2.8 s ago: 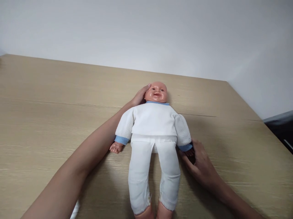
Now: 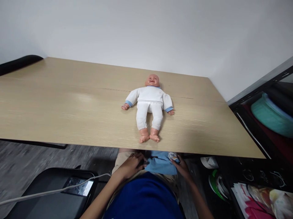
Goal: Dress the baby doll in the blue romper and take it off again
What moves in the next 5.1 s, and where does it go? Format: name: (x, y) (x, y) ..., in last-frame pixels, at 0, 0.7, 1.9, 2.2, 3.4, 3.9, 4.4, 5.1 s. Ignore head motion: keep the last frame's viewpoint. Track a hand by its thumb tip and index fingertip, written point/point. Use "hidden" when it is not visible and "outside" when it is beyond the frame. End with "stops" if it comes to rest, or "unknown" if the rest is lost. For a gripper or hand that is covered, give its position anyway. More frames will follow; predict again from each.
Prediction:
blue romper with elephant bib: (161, 164) (161, 166) (151, 96) (153, 95) (153, 99) (155, 96) (157, 105) (151, 124)
left hand: (146, 165)/(146, 162) (165, 150)/(175, 132) (157, 65)/(151, 65) (158, 64)/(153, 66) (151, 86)/(148, 82) (152, 86)/(148, 88) (147, 100)/(144, 103) (147, 127)/(142, 124)

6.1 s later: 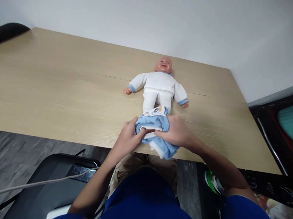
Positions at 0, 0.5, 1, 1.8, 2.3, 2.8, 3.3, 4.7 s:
blue romper with elephant bib: (156, 129) (155, 127) (156, 118) (160, 124) (163, 122) (163, 120) (165, 120) (170, 116)
left hand: (144, 126)/(143, 128) (144, 128)/(147, 119) (144, 117)/(145, 117) (164, 117)/(158, 108) (170, 119)/(171, 114) (167, 120)/(168, 116) (163, 124)/(165, 122) (165, 126)/(165, 119)
right hand: (153, 130)/(157, 129) (152, 129)/(154, 120) (155, 124)/(154, 119) (168, 126)/(165, 122) (170, 129)/(170, 130) (173, 126)/(164, 125) (174, 118)/(168, 118) (174, 129)/(170, 120)

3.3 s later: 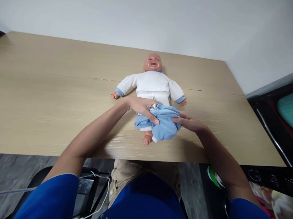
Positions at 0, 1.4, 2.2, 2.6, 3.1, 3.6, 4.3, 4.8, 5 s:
blue romper with elephant bib: (160, 122) (165, 118) (167, 131) (164, 134) (163, 129) (162, 122) (153, 115) (152, 118) (151, 117)
left hand: (158, 128)/(161, 124) (159, 130)/(161, 121) (160, 132)/(166, 122) (159, 131)/(167, 119) (161, 130)/(166, 116) (160, 128)/(156, 123) (141, 106)/(139, 106) unknown
right hand: (170, 119)/(164, 120) (170, 132)/(165, 122) (167, 138)/(171, 134) (172, 139)/(173, 134) (168, 134)/(171, 126) (171, 128)/(171, 123) (167, 104)/(168, 107) (165, 105)/(161, 107) (164, 109)/(164, 112)

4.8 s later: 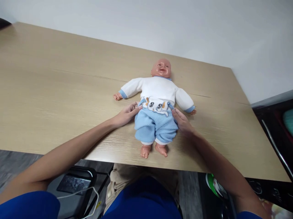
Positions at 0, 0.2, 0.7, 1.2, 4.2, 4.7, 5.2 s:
blue romper with elephant bib: (156, 122) (155, 121) (156, 113) (156, 116) (159, 111) stops
right hand: (171, 110)/(166, 111) (170, 114)/(169, 116) (172, 97)/(172, 102) (173, 100)/(168, 100) unknown

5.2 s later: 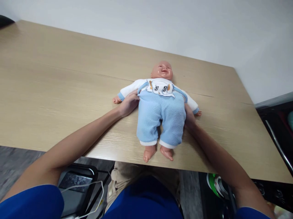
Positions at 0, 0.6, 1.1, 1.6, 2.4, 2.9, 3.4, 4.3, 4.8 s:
left hand: (142, 99)/(143, 96) (143, 92)/(142, 94) (143, 89)/(145, 89) (144, 91)/(140, 94) (144, 96)/(141, 98) (142, 88)/(142, 93) (143, 86)/(140, 91) (142, 90)/(140, 93) (139, 87)/(138, 89)
right hand: (179, 101)/(178, 106) (179, 98)/(178, 101) (177, 97)/(174, 96) (179, 99)/(178, 103) (177, 100)/(173, 99) unknown

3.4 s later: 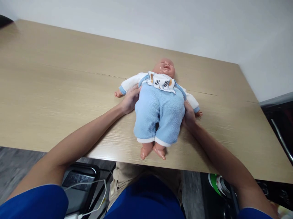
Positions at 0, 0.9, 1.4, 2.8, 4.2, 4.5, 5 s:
baby doll in white outfit: (161, 96) (160, 99) (160, 99) (158, 101) (160, 97) (160, 98) (162, 99)
blue romper with elephant bib: (160, 108) (159, 111) (158, 112) (156, 113) (157, 110) (156, 111) (159, 112)
left hand: (143, 85)/(141, 90) (143, 89)/(141, 92) (140, 86)/(138, 87) (131, 79)/(132, 85) unknown
right hand: (181, 96)/(177, 98) (184, 95)/(183, 98) (141, 75)/(146, 73) (140, 83)/(148, 85) (155, 73)/(161, 77) (155, 72)/(162, 76) (161, 81)/(169, 85)

